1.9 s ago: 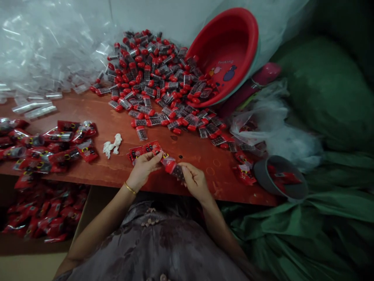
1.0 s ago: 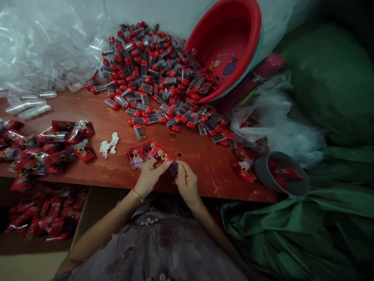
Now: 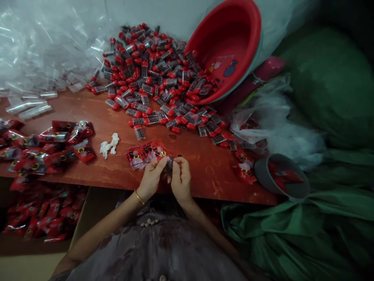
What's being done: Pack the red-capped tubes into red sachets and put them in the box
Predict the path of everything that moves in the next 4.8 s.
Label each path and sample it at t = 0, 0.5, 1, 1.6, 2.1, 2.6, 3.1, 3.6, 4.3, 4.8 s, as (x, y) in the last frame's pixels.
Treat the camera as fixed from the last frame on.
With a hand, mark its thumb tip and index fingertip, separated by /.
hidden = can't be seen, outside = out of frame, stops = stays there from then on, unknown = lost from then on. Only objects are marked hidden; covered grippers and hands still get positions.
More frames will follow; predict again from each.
red-capped clear tube: (219, 139) (219, 139) (216, 134) (200, 143) (188, 151) stops
red printed sachet: hidden hidden (153, 151) (153, 151) (160, 145) (170, 140) (165, 149) (165, 153) (156, 159) (156, 159)
left hand: (169, 158)/(170, 168) (166, 156)/(166, 161) unknown
right hand: (175, 162)/(173, 163) (164, 167)/(167, 162) (207, 130)/(215, 126) (171, 154)/(173, 147) (163, 147)/(160, 152) (172, 143)/(171, 153) (170, 150)/(168, 159) (193, 161)/(192, 158) (264, 140)/(262, 138) (244, 141)/(252, 143)

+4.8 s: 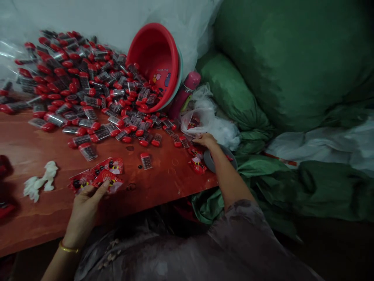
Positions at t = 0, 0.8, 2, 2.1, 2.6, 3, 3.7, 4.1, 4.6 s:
red-capped clear tube: (146, 161) (146, 161) (146, 161) (147, 163) (146, 164) (139, 177) (132, 192) (127, 198) (127, 188)
left hand: (110, 182)/(107, 184) (108, 184)/(106, 186) (108, 180)/(109, 181) (107, 180)/(107, 181) (105, 175)/(105, 179) (109, 173)/(110, 178) (106, 173)/(109, 178) (107, 175)/(111, 179) (118, 182)/(118, 180)
right hand: (192, 140)/(198, 140) (194, 141)/(194, 138) (155, 155)/(160, 152) (142, 165)/(149, 158) (147, 167)/(149, 162) (144, 181)/(137, 171) (136, 197)/(129, 188) (133, 203)/(124, 193) (130, 194)/(126, 179)

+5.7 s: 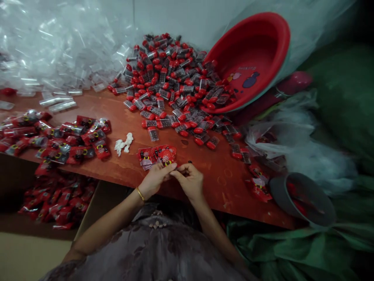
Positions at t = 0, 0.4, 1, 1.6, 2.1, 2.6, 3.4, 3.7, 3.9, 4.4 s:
red-capped clear tube: (212, 144) (208, 145) (196, 155) (191, 160) (185, 166) (187, 169) (183, 179) (182, 179) (182, 179) (183, 175)
red printed sachet: hidden (166, 155) (166, 155) (171, 152) (165, 157) (162, 157) (166, 159) (168, 162) (169, 163) (171, 161)
right hand: (170, 171)/(176, 172) (201, 146)/(208, 140) (190, 160)/(193, 152) (176, 156)/(176, 167) (181, 167)/(181, 163) (184, 172)/(187, 164) (182, 183)/(182, 171) (180, 184)/(182, 172) (179, 185)/(180, 172) (181, 179)/(183, 168)

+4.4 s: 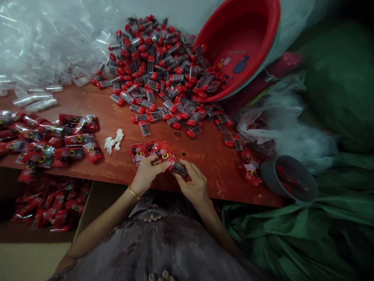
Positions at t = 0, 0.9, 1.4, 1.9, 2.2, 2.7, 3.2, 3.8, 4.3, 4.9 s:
red-capped clear tube: (177, 168) (177, 162) (176, 162) (169, 158) (168, 158) (162, 158) (169, 159) stops
red printed sachet: (164, 155) (166, 149) (163, 150) (154, 146) (158, 148) (152, 148) (158, 148) (158, 150) (151, 146) (163, 147)
left hand: (173, 163)/(168, 158) (174, 162)/(168, 161) (173, 160)/(164, 162) (168, 151)/(167, 151) (171, 154)/(172, 152) (164, 152)/(171, 154) (164, 153)/(167, 155) (159, 145)/(158, 155) (150, 137)/(150, 149) (161, 140)/(163, 145)
right hand: (176, 172)/(177, 161) (175, 165)/(178, 155) (172, 166)/(175, 154) (167, 164)/(169, 153) (173, 163)/(171, 163) (168, 161)/(167, 163) (171, 164)/(171, 165) (174, 162)/(173, 162) (175, 164)/(175, 162) (164, 161)/(163, 156)

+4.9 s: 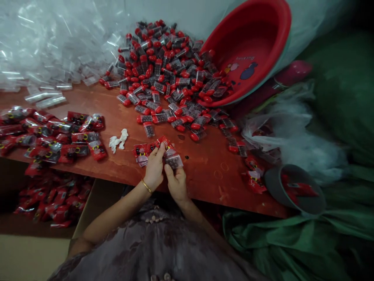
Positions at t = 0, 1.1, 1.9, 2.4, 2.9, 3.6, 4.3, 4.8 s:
red-capped clear tube: (174, 162) (176, 173) (173, 163) hidden hidden hidden hidden hidden
red printed sachet: (167, 149) (168, 156) (166, 156) (166, 159) (87, 143) hidden hidden hidden
bunch of filled red sachets: (74, 138) (74, 138) (74, 138) (74, 138) (74, 138) (65, 140) (26, 154) (52, 196)
left hand: (165, 142)/(167, 147) (173, 150)/(171, 158) (175, 156)/(171, 161) (174, 163)/(170, 170) (104, 143)/(102, 151) (106, 133)/(106, 129) (56, 161)/(60, 150) (94, 152)/(95, 145)
right hand: (167, 163)/(167, 157) (176, 167)/(173, 178) (175, 168)/(173, 166) (168, 170)/(175, 172) (161, 168)/(160, 164) (182, 278)/(177, 258) unknown

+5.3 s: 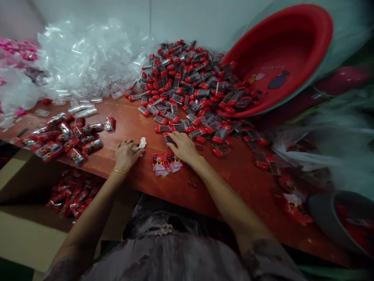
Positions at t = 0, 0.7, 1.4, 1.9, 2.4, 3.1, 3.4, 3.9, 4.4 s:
red-capped clear tube: (168, 139) (200, 157) stops
red printed sachet: (174, 162) (174, 162) (174, 162) (174, 162) (174, 162) (178, 158) (183, 157) (178, 166) (178, 163)
left hand: (141, 148)/(138, 146) (141, 150)/(133, 147) (176, 157)/(176, 154) (179, 161)/(179, 160) (178, 160)/(181, 157) (177, 158)/(179, 157) (181, 157)/(183, 155) (181, 163)/(179, 161) (180, 160)/(179, 162)
right hand: (169, 143)/(168, 135) (199, 163)/(199, 154) (199, 163)/(198, 153) (199, 163)/(198, 153) (199, 163)/(198, 153) (202, 163)/(201, 155) (189, 161)/(187, 158) (187, 166)/(181, 167) (185, 164)/(180, 167)

